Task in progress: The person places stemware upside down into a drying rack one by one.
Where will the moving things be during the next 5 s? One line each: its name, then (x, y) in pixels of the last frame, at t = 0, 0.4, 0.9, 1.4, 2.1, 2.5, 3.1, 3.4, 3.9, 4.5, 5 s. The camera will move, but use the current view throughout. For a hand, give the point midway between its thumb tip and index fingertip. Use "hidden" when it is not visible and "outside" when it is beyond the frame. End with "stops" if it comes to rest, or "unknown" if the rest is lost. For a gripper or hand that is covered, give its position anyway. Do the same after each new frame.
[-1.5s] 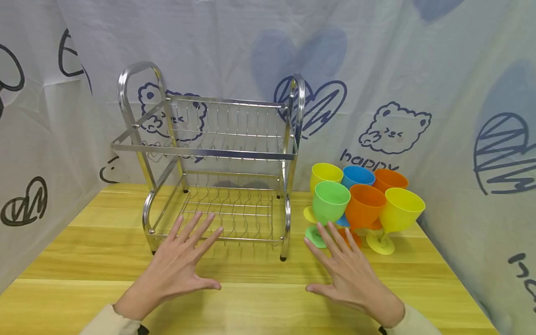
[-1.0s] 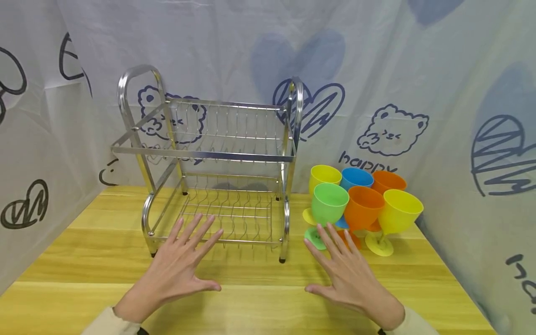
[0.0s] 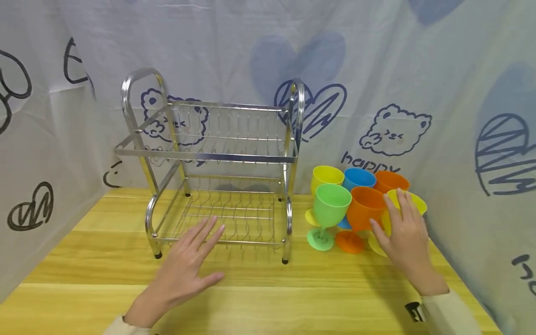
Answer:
yellow plastic goblet: (394, 214) (394, 214) (400, 215) (411, 222) (385, 224) (355, 230) (312, 243) (302, 247) (301, 246) (302, 228) (296, 213)
left hand: (225, 245) (244, 242) (251, 239) (256, 235) (260, 233) (273, 230) (290, 233) (292, 237) (290, 240) (275, 225) (260, 207)
right hand: (369, 206) (392, 200) (401, 207) (404, 214) (379, 219) (349, 227) (306, 239) (294, 241) (291, 242) (304, 234) (316, 225)

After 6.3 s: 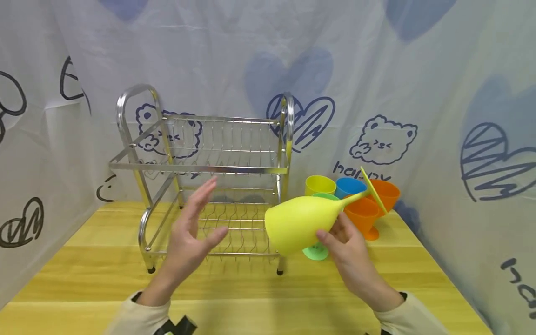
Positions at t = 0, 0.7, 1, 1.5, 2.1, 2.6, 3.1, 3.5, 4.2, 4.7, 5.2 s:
yellow plastic goblet: (310, 220) (335, 191) (327, 170) (284, 136) (205, 111) (165, 117) (166, 122) (165, 131) (167, 134) (167, 132) (172, 136)
left hand: (223, 203) (126, 151) (137, 151) (137, 151) (137, 151) (137, 151) (136, 152) (136, 152) (136, 152) (137, 153) (127, 157)
right hand: (314, 212) (335, 184) (330, 165) (287, 129) (210, 106) (171, 115) (171, 124) (171, 138) (173, 140) (173, 129) (176, 106)

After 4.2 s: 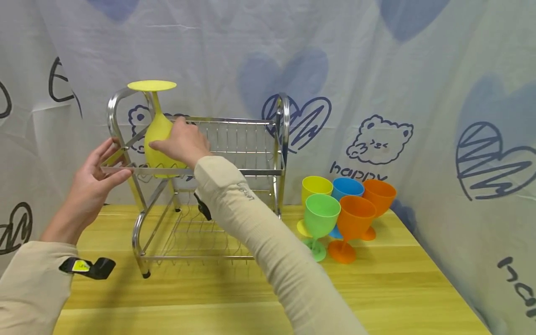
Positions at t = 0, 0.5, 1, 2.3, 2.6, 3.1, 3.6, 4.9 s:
left hand: (129, 154) (130, 156) (119, 160) (167, 202) (189, 215) (215, 226) (224, 232) (226, 232)
right hand: (167, 142) (167, 131) (169, 107) (327, 157) (344, 173) (358, 197) (357, 211) (353, 227)

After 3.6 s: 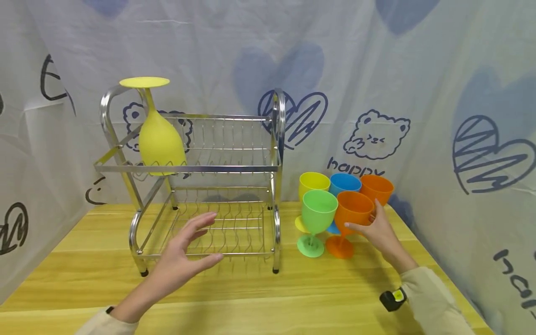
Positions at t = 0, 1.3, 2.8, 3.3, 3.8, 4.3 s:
orange plastic goblet: (351, 218) (352, 225) (295, 254) (293, 255) (284, 236) (288, 237)
left hand: (221, 230) (224, 230) (279, 245) (275, 245) (253, 229) (252, 231)
right hand: (354, 206) (351, 223) (288, 251) (286, 252) (296, 257) (294, 234)

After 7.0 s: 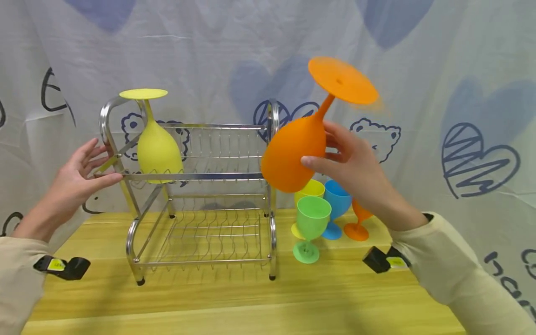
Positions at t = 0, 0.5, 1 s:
orange plastic goblet: (301, 144) (261, 122) (227, 109)
right hand: (301, 142) (264, 117) (232, 107)

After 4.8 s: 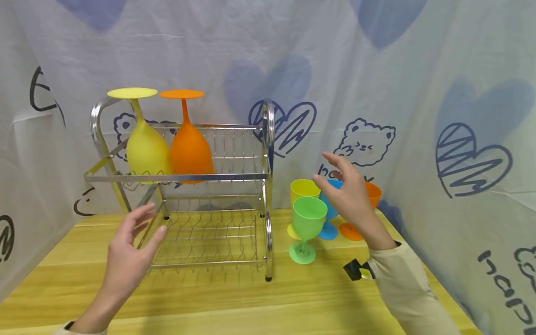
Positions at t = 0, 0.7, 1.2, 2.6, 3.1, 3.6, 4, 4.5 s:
green plastic goblet: (307, 223) (307, 223) (309, 222) (284, 251) (282, 250) (274, 227) (280, 233) (286, 235)
left hand: (164, 213) (221, 245) (227, 248) (269, 241) (265, 241) (242, 225) (245, 229) (249, 228)
right hand: (314, 165) (315, 212) (313, 216) (278, 248) (278, 247) (294, 243) (291, 230) (289, 232)

